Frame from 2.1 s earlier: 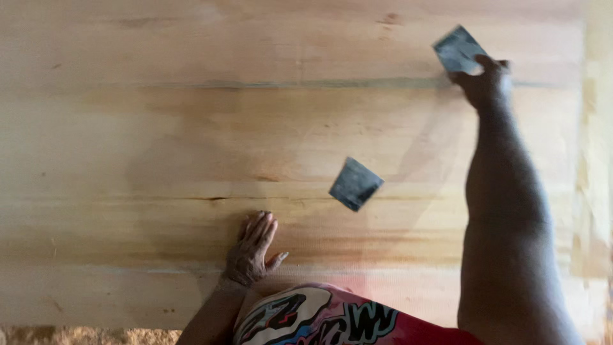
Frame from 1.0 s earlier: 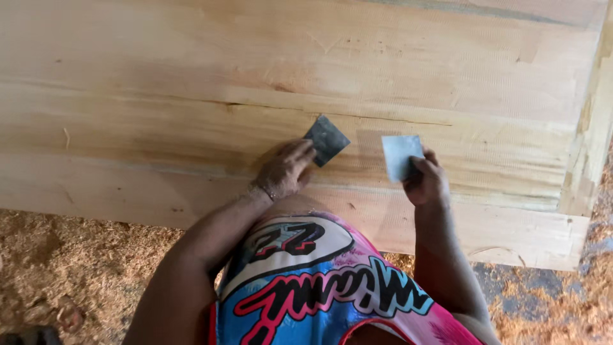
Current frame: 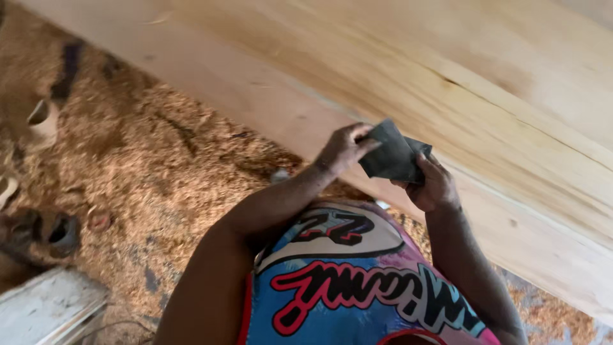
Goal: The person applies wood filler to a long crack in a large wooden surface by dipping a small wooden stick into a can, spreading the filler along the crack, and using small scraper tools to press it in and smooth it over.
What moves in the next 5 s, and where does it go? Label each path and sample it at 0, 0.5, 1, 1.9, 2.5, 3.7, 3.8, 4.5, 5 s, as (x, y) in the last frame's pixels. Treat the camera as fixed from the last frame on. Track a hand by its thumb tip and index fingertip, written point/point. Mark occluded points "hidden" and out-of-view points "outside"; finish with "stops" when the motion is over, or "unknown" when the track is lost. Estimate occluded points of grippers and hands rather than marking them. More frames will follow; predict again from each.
square metal scraper: (415, 159) (399, 145) (377, 145) (342, 144) (359, 162) stops
square metal scraper: (385, 150) (260, 173) (184, 235) (167, 199) (257, 148) stops
round metal can lid: hidden hidden hidden hidden hidden (276, 88) (273, 86) (257, 71) (278, 90)
flat wooden stick: hidden hidden hidden hidden hidden (246, 103) (254, 102) (299, 97) (327, 95)
left hand: (375, 138)/(370, 125) (246, 183)/(241, 164) (168, 244)/(156, 237) (137, 203)/(121, 190) (173, 11)/outside (268, 117)/(338, 63) (275, 128)/(338, 81) (110, 3)/outside (288, 124)/(295, 58)
right hand: (419, 152)/(403, 141) (409, 153)/(405, 138) (373, 194)/(371, 186) (331, 147)/(336, 136) (374, 138)/(376, 136) (336, 145)/(346, 133) (327, 149)/(336, 138) (281, 108)/(279, 95) (301, 105)/(303, 97)

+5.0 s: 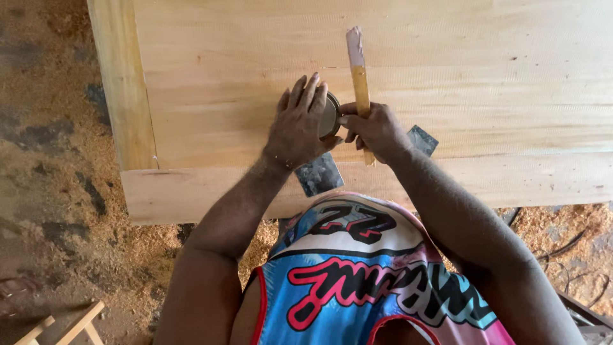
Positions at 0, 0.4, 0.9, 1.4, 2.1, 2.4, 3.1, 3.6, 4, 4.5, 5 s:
round metal can lid: (318, 115) (321, 114) (331, 110) (331, 111) (328, 112) (327, 112) (244, 96) (232, 96) (225, 98) (232, 101) (206, 146)
flat wooden stick: (361, 96) (357, 92) (377, 86) (368, 87) (376, 80) (377, 81) (390, 88) (340, 90) (344, 110) (351, 115) (346, 121)
left hand: (339, 139)/(320, 81) (349, 133)/(326, 85) (353, 134)/(330, 80) (353, 130)/(332, 81) (350, 137)/(332, 82) (349, 129)/(334, 83) (244, 102)/(220, 70) (270, 103)/(230, 74) (264, 93)/(216, 75) (233, 104)/(206, 79) (204, 147)/(177, 127)
right hand: (343, 117)/(340, 110) (341, 114)/(341, 106) (354, 108)/(351, 103) (354, 112)/(353, 103) (359, 103)/(354, 103) (360, 101)/(352, 101) (366, 99)/(372, 91) (314, 116)/(317, 111) (349, 113)/(361, 105) (361, 131)/(365, 115) (353, 139)/(353, 119)

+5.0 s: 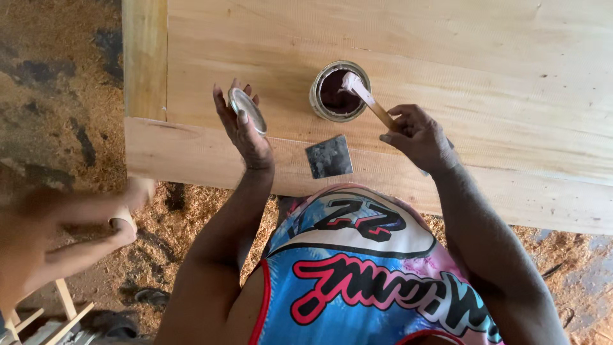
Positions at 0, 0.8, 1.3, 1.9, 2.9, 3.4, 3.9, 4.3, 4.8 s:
wood filler can with white and red label: (340, 91) (329, 91) (304, 89) (233, 72) (353, 45) stops
round metal can lid: (247, 111) (329, 94) (265, 117) hidden (342, 17) stops
flat wooden stick: (383, 115) (448, 127) (529, 176) (546, 175) (571, 198) (551, 204) (550, 211) (532, 258) (462, 163)
left hand: (241, 112)/(215, 87) (355, 118)/(343, 61) (337, 119)/(325, 63) (241, 55)/(205, 13) (415, 187)/(431, 155) (463, 307)/(496, 313) unknown
right hand: (386, 135)/(390, 115) (455, 148)/(440, 141) (528, 189)/(523, 180) (539, 198)/(529, 186) (567, 208)/(554, 195) (559, 228)/(548, 210) (549, 242)/(540, 223) (537, 271)/(523, 256) (473, 172)/(461, 163)

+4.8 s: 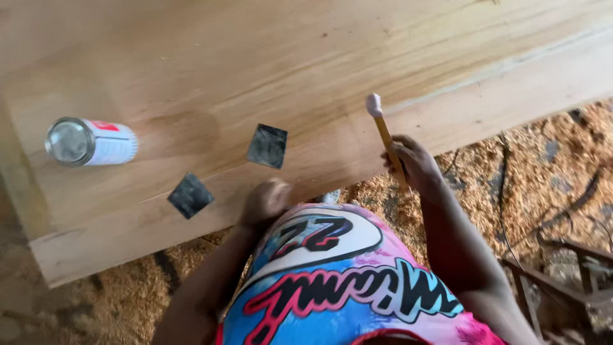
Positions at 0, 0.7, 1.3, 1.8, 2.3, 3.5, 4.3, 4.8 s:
wood filler can with white and red label: (96, 143) (96, 143) (96, 143) (96, 143) (96, 143) (116, 134) (139, 131) (139, 131)
round metal can lid: (69, 142) (69, 142) (69, 142) (69, 142) (69, 142) (41, 149) outside outside
flat wooden stick: (387, 142) (375, 113) (395, 118) (389, 109) (401, 105) (239, 115) (175, 103) (164, 113)
left hand: (286, 194)/(284, 192) (256, 172)/(242, 157) (266, 177)/(253, 163) (263, 174)/(253, 162) (264, 169)/(253, 155) (162, 135)/(141, 96) (111, 120)/(100, 82) (108, 122)/(93, 85)
right hand: (397, 146)/(388, 141) (381, 125)/(377, 119) (405, 130)/(399, 123) (408, 110)/(406, 109) (411, 120)/(404, 109) (257, 132)/(253, 110) (179, 108)/(177, 102) (159, 119)/(165, 114)

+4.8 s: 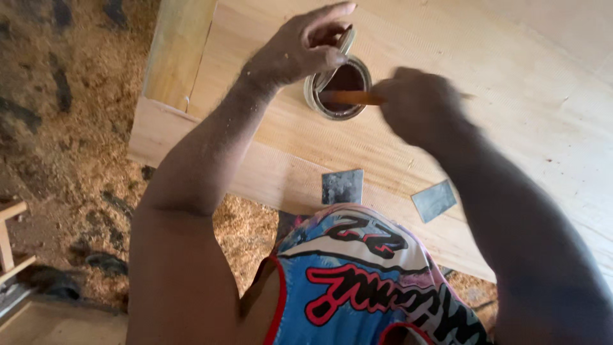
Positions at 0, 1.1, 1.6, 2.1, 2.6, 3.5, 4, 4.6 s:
wood filler can with white and red label: (338, 87) (338, 87) (338, 87) (387, 80) (354, 43) (431, 91) stops
round metal can lid: (336, 58) (332, 55) (350, 62) (377, 66) hidden hidden hidden hidden
flat wooden stick: (383, 98) (387, 122) (436, 136) (575, 257) (492, 210) (490, 217) (453, 214) (477, 208)
small white hardener tube: hidden hidden hidden outside outside outside outside (596, 254)
left hand: (337, 58)/(346, 4) (329, 47)/(336, 4) (350, 80)/(348, 22) (367, 88)/(385, 39) (347, 47)/(331, 0) (423, 181)/(438, 158) (400, 169)/(404, 161) (481, 233)/(516, 222)
right hand: (378, 101)/(376, 95) (391, 145)/(389, 129) (437, 164)/(422, 140) (553, 261)/(547, 241) (476, 222)/(479, 210) (479, 224)/(474, 219) (461, 224)/(458, 227) (506, 227)/(502, 228)

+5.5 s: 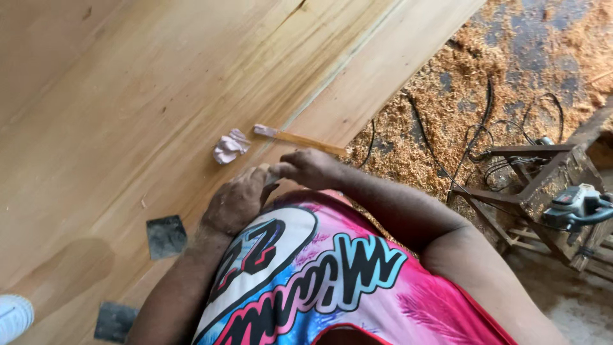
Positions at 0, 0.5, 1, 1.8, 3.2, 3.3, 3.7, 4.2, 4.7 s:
flat wooden stick: (300, 140) (300, 140) (300, 140) (300, 140) (282, 146) (281, 148) (276, 150) (270, 140) (270, 134)
small white hardener tube: (261, 180) (264, 183) (185, 222) (149, 239) (197, 161) (202, 153) (209, 141) (179, 174) (121, 260)
small black tube cap: hidden (275, 175) (260, 187) (266, 161) (290, 69) stops
left hand: (271, 183)/(268, 174) (262, 191)/(258, 172) (260, 198)/(253, 187) (258, 193)/(248, 184) (229, 166)/(224, 161) (229, 161)/(224, 155) (225, 154)/(226, 151) (218, 175)/(208, 169) (177, 233)/(172, 229)
right hand: (278, 170)/(284, 170) (271, 188)/(266, 162) (270, 180)/(275, 178) (277, 171)/(273, 154) (301, 154)/(297, 149) (302, 155)/(297, 151) (299, 158)/(294, 155) (299, 149)/(290, 138) (299, 141)/(290, 139)

